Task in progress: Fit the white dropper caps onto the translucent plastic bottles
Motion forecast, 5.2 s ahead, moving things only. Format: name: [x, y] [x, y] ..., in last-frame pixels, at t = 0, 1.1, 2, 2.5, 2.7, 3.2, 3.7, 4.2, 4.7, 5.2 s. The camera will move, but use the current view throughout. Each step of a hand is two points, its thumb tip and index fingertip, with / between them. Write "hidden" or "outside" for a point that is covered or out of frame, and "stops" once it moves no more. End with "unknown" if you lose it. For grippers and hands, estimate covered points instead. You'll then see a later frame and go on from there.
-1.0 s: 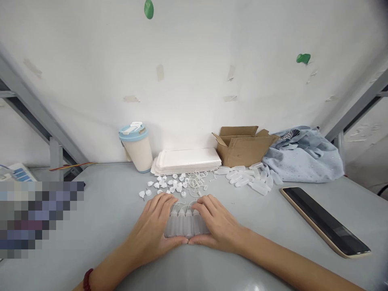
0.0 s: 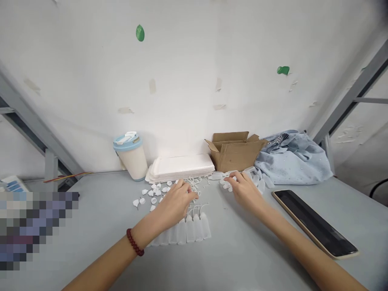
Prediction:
translucent plastic bottle: [229, 185] [234, 186] [210, 221] [209, 222] [210, 223] [209, 227] [208, 221] [211, 223] [216, 215] [216, 222]
white tethered dropper cap: [196, 192] [176, 189] [201, 216] [204, 216] [205, 217] [204, 223] [203, 215] [209, 209] [215, 198] [215, 208]
left hand: [187, 198]/[198, 199] [175, 188]/[176, 196] [206, 213]/[199, 232] [201, 216]/[207, 221] [203, 222]/[208, 219] [203, 223]/[208, 224] [203, 224]/[200, 227] [208, 236]/[209, 205] [208, 218]/[218, 200] [219, 228]/[219, 210]
right hand: [236, 186]/[225, 182] [234, 189]/[227, 186] [212, 226]/[202, 216] [208, 229]/[204, 215] [208, 230]/[204, 216] [211, 232]/[203, 219] [209, 232]/[202, 218] [212, 219]/[203, 211] [212, 217]/[208, 207] [215, 218]/[209, 218]

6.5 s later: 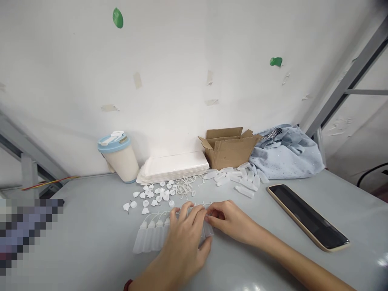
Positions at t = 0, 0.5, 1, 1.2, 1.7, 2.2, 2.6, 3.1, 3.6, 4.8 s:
translucent plastic bottle: [244, 192] [244, 192] [244, 192] [242, 191] [242, 192] [222, 194] [215, 200] [204, 210] [201, 208] [210, 199]
white tethered dropper cap: hidden hidden hidden hidden [191, 192] [182, 192] [183, 195] [194, 205] [197, 202] [206, 191]
left hand: [205, 234]/[210, 214] [205, 236]/[210, 217] [207, 235]/[208, 213] [190, 198]/[196, 199] [191, 193]/[195, 201] [178, 196]/[182, 201] [180, 198]/[183, 206] [193, 206]/[197, 211] [194, 205]/[198, 204] [180, 194]/[184, 197]
right hand: [207, 217]/[205, 224] [212, 218]/[209, 223] [215, 215]/[212, 215] [239, 192]/[237, 195] [257, 195]/[247, 194] [228, 197]/[220, 190] [220, 203]/[212, 196] [211, 215]/[201, 204] [208, 213]/[194, 201] [214, 204]/[206, 188]

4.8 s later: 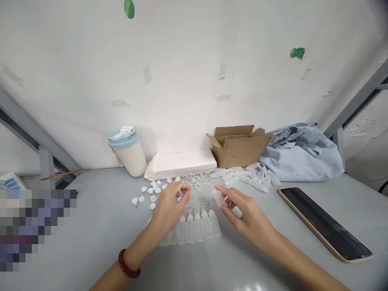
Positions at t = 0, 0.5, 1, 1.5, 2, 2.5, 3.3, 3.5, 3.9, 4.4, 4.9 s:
translucent plastic bottle: [219, 199] [219, 207] [216, 214] [219, 221] [220, 221] [233, 221] [225, 223] stops
white tethered dropper cap: [215, 191] [214, 195] [212, 199] [216, 204] [217, 205] [226, 205] [220, 208] [219, 207] stops
left hand: [188, 192]/[192, 195] [205, 210]/[206, 197] [212, 224]/[214, 205] [213, 224]/[219, 210] [214, 225]/[221, 215] [229, 224]/[228, 206] [219, 231]/[226, 213] [219, 232]/[224, 215] [220, 233]/[220, 212] [221, 231]/[222, 216] [221, 237]/[219, 212]
right hand: [223, 204]/[214, 188] [220, 207]/[211, 196] [219, 213]/[209, 204] [216, 212]/[211, 205] [218, 214]/[210, 211] [224, 210]/[222, 219] [229, 215]/[224, 221] [227, 212]/[222, 215] [228, 212]/[218, 213] [228, 211]/[221, 219] [226, 209]/[224, 220]

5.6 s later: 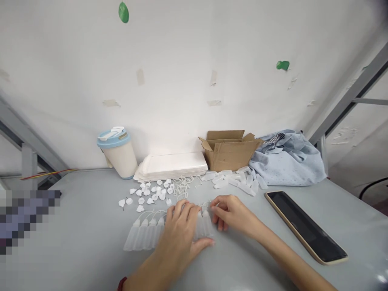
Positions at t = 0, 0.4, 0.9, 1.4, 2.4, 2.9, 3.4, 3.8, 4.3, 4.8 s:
translucent plastic bottle: hidden [219, 185] [223, 187] [218, 194] [201, 226] [203, 220] [200, 226] [199, 230] [212, 217] [216, 222]
white tethered dropper cap: hidden hidden [185, 187] [184, 206] [194, 218] [199, 211] [198, 213] [200, 215] [210, 203] [212, 207]
left hand: [211, 241]/[202, 214] [178, 198]/[189, 197] [173, 198]/[188, 190] [177, 211]/[185, 210] [183, 228]/[195, 222] [188, 234]/[201, 218] [189, 234]/[194, 217] [194, 233]/[199, 216] [215, 226]/[213, 206] [218, 233]/[216, 216]
right hand: [213, 209]/[210, 212] [228, 188]/[216, 185] [233, 190]/[218, 185] [221, 197]/[212, 189] [202, 233]/[192, 219] [203, 224]/[195, 209] [203, 223]/[189, 215] [199, 238]/[185, 221] [213, 209]/[208, 210] [222, 215]/[215, 217]

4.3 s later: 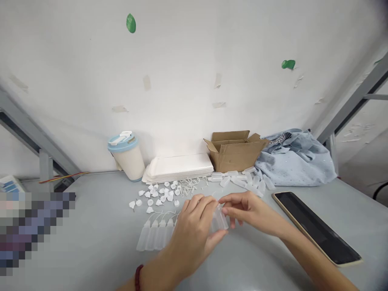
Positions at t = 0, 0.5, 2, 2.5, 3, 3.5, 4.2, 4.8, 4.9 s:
translucent plastic bottle: [221, 219] [224, 224] [227, 228] stops
translucent plastic bottle: hidden hidden hidden [231, 186] [227, 188] [214, 204] [209, 217] stops
white tethered dropper cap: [218, 205] [220, 209] [222, 214] [222, 214] [222, 214] hidden hidden hidden hidden
white tethered dropper cap: hidden hidden hidden [195, 189] [177, 194] [188, 203] [201, 209] [206, 205] [206, 206]
left hand: [223, 228]/[222, 208] [226, 235]/[224, 218] [224, 229]/[217, 211] [188, 195]/[195, 197] [174, 196]/[182, 191] [184, 207]/[189, 208] [195, 220]/[202, 217] [201, 232]/[212, 212] [201, 231]/[212, 212]
right hand: [221, 212]/[216, 212] [230, 217]/[223, 218] [229, 193]/[223, 191] [239, 190]/[222, 182] [236, 189]/[222, 186] [219, 208]/[217, 205] [210, 226]/[205, 213] [211, 219]/[204, 203] [211, 219]/[205, 205]

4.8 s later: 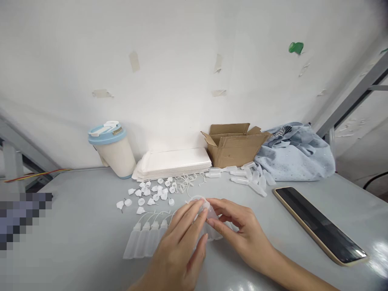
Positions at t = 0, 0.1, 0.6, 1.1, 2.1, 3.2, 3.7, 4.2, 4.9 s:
translucent plastic bottle: [212, 215] [211, 215] [212, 223] [211, 228] [222, 206] [235, 223] stops
white tethered dropper cap: [206, 205] [205, 205] [201, 215] [201, 220] [218, 193] [229, 203] [228, 211] stops
left hand: [200, 235]/[213, 212] [200, 233]/[212, 213] [198, 224]/[196, 227] [204, 224]/[205, 224] [224, 211]/[227, 193] [238, 236]/[233, 227] [226, 216]/[222, 206] unknown
right hand: [211, 220]/[203, 201] [211, 219]/[203, 203] [210, 231]/[205, 216] [211, 237]/[201, 219] [220, 197]/[221, 196] [233, 209]/[239, 219] [232, 203]/[236, 213] [240, 182]/[233, 181] [237, 187]/[233, 187]

